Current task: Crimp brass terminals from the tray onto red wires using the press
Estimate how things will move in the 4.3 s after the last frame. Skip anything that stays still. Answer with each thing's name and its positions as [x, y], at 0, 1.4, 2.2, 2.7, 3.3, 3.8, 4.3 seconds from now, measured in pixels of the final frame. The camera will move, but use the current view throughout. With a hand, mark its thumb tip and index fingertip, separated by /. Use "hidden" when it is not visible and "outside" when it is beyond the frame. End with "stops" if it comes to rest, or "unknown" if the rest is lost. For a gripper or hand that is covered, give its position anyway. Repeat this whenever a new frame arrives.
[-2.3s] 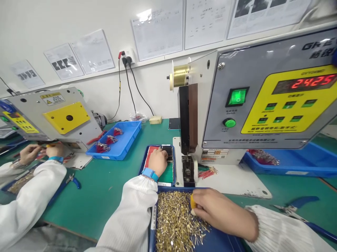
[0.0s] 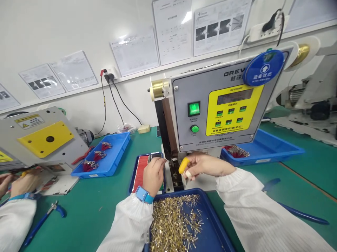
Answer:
brass terminal: [183, 173] [175, 161] stops
right hand: [186, 176]/[181, 173] [176, 160]/[179, 163] stops

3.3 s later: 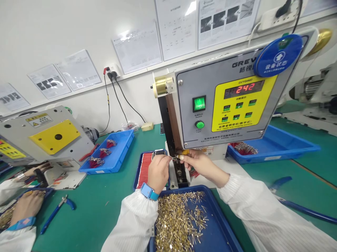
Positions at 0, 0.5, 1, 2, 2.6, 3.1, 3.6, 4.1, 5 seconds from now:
left hand: [167, 161]/[172, 159] [167, 161]/[172, 159] [167, 160]/[171, 159] [168, 160]/[172, 159] [168, 160]/[171, 158] [168, 161]/[172, 159] [168, 160]/[170, 158] [168, 160]/[171, 162] [161, 157]/[156, 168]

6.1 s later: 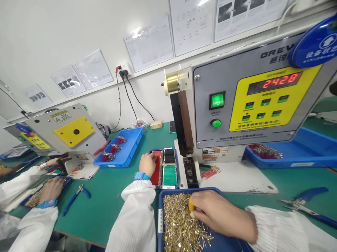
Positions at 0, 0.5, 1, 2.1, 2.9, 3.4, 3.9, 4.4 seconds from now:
left hand: [153, 158]/[155, 160] [152, 159]/[156, 160] [152, 158]/[155, 161] [169, 163]/[171, 165] [169, 164]/[171, 166] [169, 162]/[171, 163] [167, 158]/[170, 161] [168, 159]/[170, 161]
right hand: [195, 210]/[200, 213] [192, 198]/[195, 203] [194, 204]/[198, 208] [193, 203]/[197, 207] [193, 198]/[193, 203] [192, 197]/[192, 201] [194, 201]/[192, 203] [197, 201]/[196, 205]

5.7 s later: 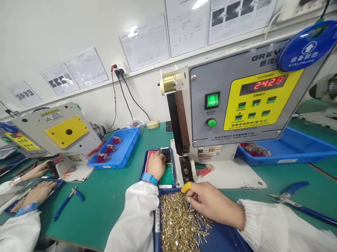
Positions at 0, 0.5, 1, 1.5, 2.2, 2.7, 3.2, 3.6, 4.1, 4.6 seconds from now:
brass terminal: [186, 194] [184, 182] [186, 156] stops
bunch of short colored wires: [167, 162] [167, 163] [166, 162] [167, 162] [178, 155] stops
left hand: [163, 159]/[165, 161] [163, 160]/[166, 162] [162, 159]/[165, 161] [163, 158]/[165, 160] [173, 156]/[177, 156] stops
right hand: [192, 198]/[189, 201] [187, 184]/[187, 183] [187, 157]/[189, 158] [187, 158]/[189, 159] [187, 156]/[189, 159] stops

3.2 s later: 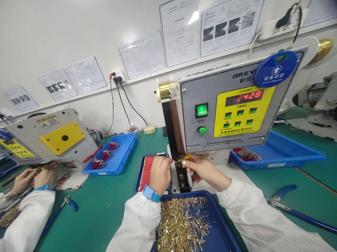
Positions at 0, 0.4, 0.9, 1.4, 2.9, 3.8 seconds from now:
right hand: [182, 161]/[184, 164] [182, 161]/[184, 163] [182, 160]/[185, 163] [182, 160]/[184, 163] [182, 161]/[185, 164] [210, 158]/[202, 157]

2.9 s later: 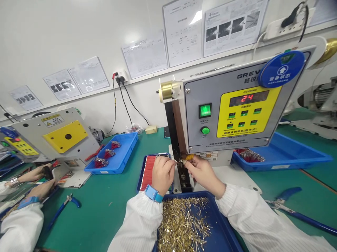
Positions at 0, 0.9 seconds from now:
right hand: [185, 161]/[187, 165] [212, 158]/[204, 158]

